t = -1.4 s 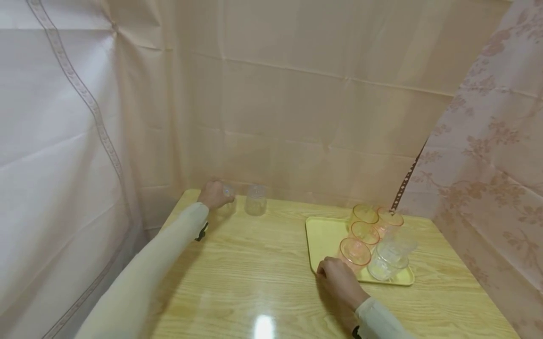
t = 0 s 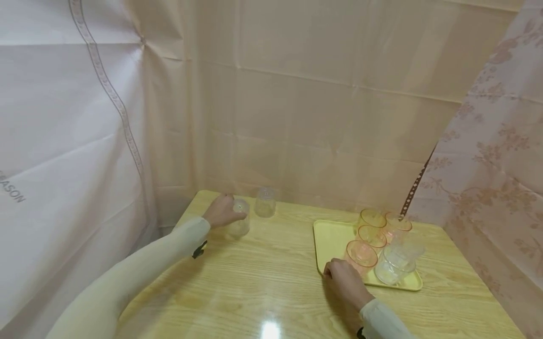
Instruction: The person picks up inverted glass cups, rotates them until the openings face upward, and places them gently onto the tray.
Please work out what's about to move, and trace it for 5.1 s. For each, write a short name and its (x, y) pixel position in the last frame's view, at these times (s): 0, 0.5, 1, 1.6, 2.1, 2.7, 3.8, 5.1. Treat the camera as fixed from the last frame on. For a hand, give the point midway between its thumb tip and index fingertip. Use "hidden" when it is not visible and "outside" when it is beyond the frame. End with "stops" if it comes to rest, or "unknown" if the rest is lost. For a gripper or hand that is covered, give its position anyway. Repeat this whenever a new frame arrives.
clear glass cup: (239, 217) (246, 222) (258, 228) (271, 234) (282, 235) (295, 241) (305, 238) (329, 225)
left hand: (241, 213) (247, 216) (258, 219) (268, 226) (277, 232) (285, 236) (291, 252) (310, 272)
right hand: (327, 277) (328, 277) (328, 277) (326, 276) (315, 267) (311, 254) (318, 240) (337, 227)

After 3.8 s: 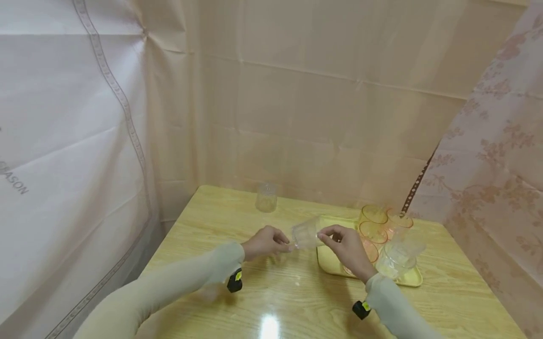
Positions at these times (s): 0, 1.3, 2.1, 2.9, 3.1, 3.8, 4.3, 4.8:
clear glass cup: (306, 234) (330, 221) (337, 224) (339, 227) (338, 228) (339, 233) stops
left hand: (291, 247) (311, 267) (312, 265) (315, 262) stops
right hand: (319, 236) (338, 223) (344, 227) (346, 228) (346, 230) (344, 236) (343, 238) (341, 232)

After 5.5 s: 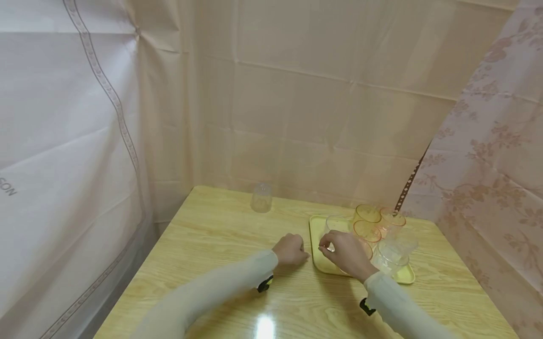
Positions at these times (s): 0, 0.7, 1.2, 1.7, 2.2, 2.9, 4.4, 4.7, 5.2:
left hand: (304, 257) (281, 236) (263, 217) (253, 201) (254, 197) (263, 195) (260, 195) (259, 196) (263, 200)
right hand: (321, 249) (319, 268) (324, 271) stops

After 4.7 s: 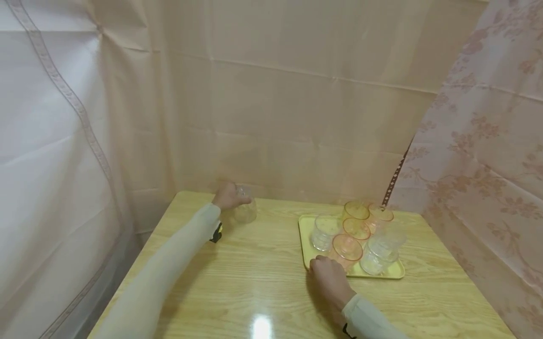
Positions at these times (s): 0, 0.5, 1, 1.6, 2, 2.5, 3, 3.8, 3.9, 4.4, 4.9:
clear glass cup: (245, 205) (247, 212) (253, 219) (257, 224) (261, 227) (271, 231) (273, 230) (286, 221) (290, 217) (306, 205) (319, 205)
left hand: (245, 199) (250, 204) (252, 209) (255, 215) (258, 217) (261, 223) (261, 229) (258, 227) (257, 226) (252, 228) (249, 229)
right hand: (314, 273) (315, 274) (316, 274) (308, 271) (295, 253) (287, 236) (286, 231) (296, 219) (300, 215) (314, 206) (325, 206)

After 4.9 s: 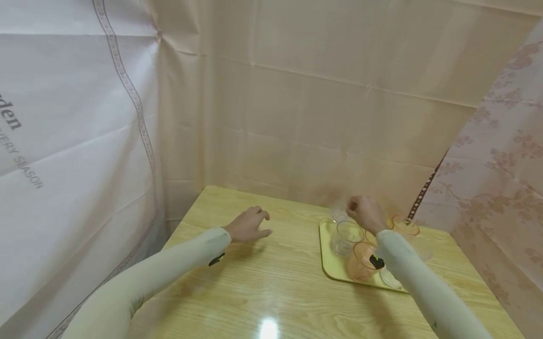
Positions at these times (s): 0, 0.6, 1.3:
clear glass cup: (342, 209) (348, 217) (348, 221)
right hand: (348, 211) (355, 217) (354, 224)

